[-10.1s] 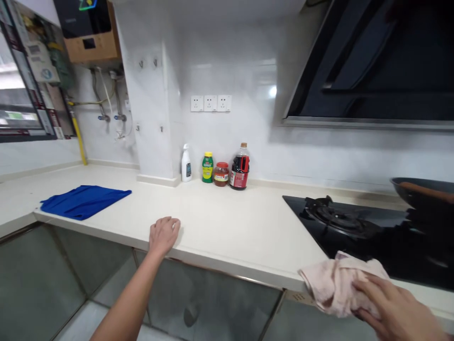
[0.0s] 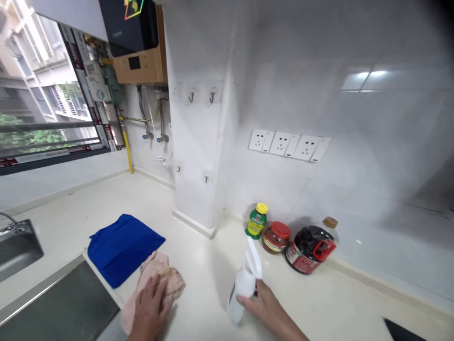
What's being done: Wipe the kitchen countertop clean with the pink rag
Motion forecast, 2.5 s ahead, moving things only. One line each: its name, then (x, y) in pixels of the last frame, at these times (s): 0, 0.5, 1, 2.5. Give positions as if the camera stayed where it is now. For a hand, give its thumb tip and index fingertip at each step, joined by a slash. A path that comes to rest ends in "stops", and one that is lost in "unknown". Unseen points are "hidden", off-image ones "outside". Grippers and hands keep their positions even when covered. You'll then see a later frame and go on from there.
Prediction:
pink rag: (156, 287) (156, 284) (158, 286) outside
white spray bottle: (243, 287) (233, 215) (229, 212) (228, 208)
left hand: (169, 301)/(171, 284) (162, 303)/(163, 284) (163, 300)/(163, 284) (209, 333)/outside
right hand: (240, 296)/(240, 279) (228, 216)/(233, 214) (222, 223)/(227, 216) outside

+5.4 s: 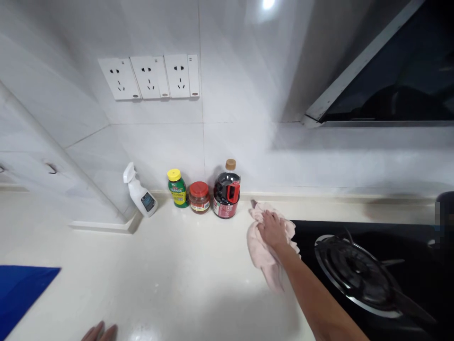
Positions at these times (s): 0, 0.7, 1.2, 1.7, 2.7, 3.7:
pink rag: (270, 242) (284, 282) (274, 296) (239, 278) (247, 271) (215, 290)
right hand: (261, 224)/(262, 215) (268, 267)/(262, 252) (256, 283)/(248, 267) (224, 257)/(228, 243) (243, 265)/(238, 255) (202, 283)/(202, 266)

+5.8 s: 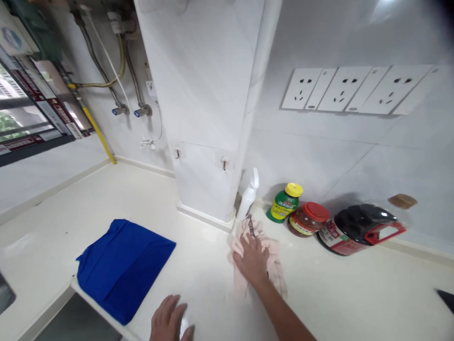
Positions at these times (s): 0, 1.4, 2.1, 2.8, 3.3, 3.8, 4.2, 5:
pink rag: (257, 256) outside outside outside outside (434, 340) (314, 296) (213, 271)
left hand: (186, 329)/(184, 307) (181, 308)/(175, 293) (178, 301)/(172, 288) unknown
right hand: (238, 252)/(240, 239) outside/(243, 315) (406, 333)/(403, 314) outside/(278, 325) outside (396, 316)/(402, 306) (290, 289)/(290, 272) (190, 277)/(194, 257)

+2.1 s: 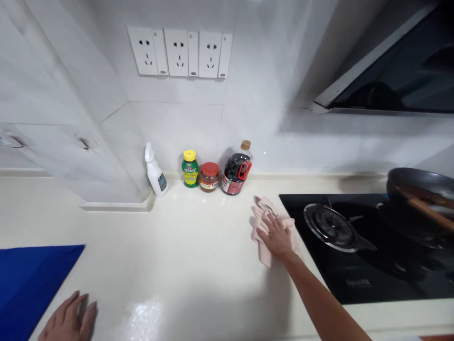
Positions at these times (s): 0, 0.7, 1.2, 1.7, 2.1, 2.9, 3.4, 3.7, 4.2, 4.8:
pink rag: (274, 232) (206, 276) (299, 302) (273, 228) (217, 236) (133, 258) (117, 335) outside (115, 330) (177, 309)
right hand: (260, 231)/(262, 221) (177, 302)/(185, 269) (284, 315)/(287, 296) (259, 224)/(263, 216) (202, 238)/(204, 226) (104, 276)/(111, 255) outside outside (203, 298)/(212, 283) (225, 296)/(235, 280)

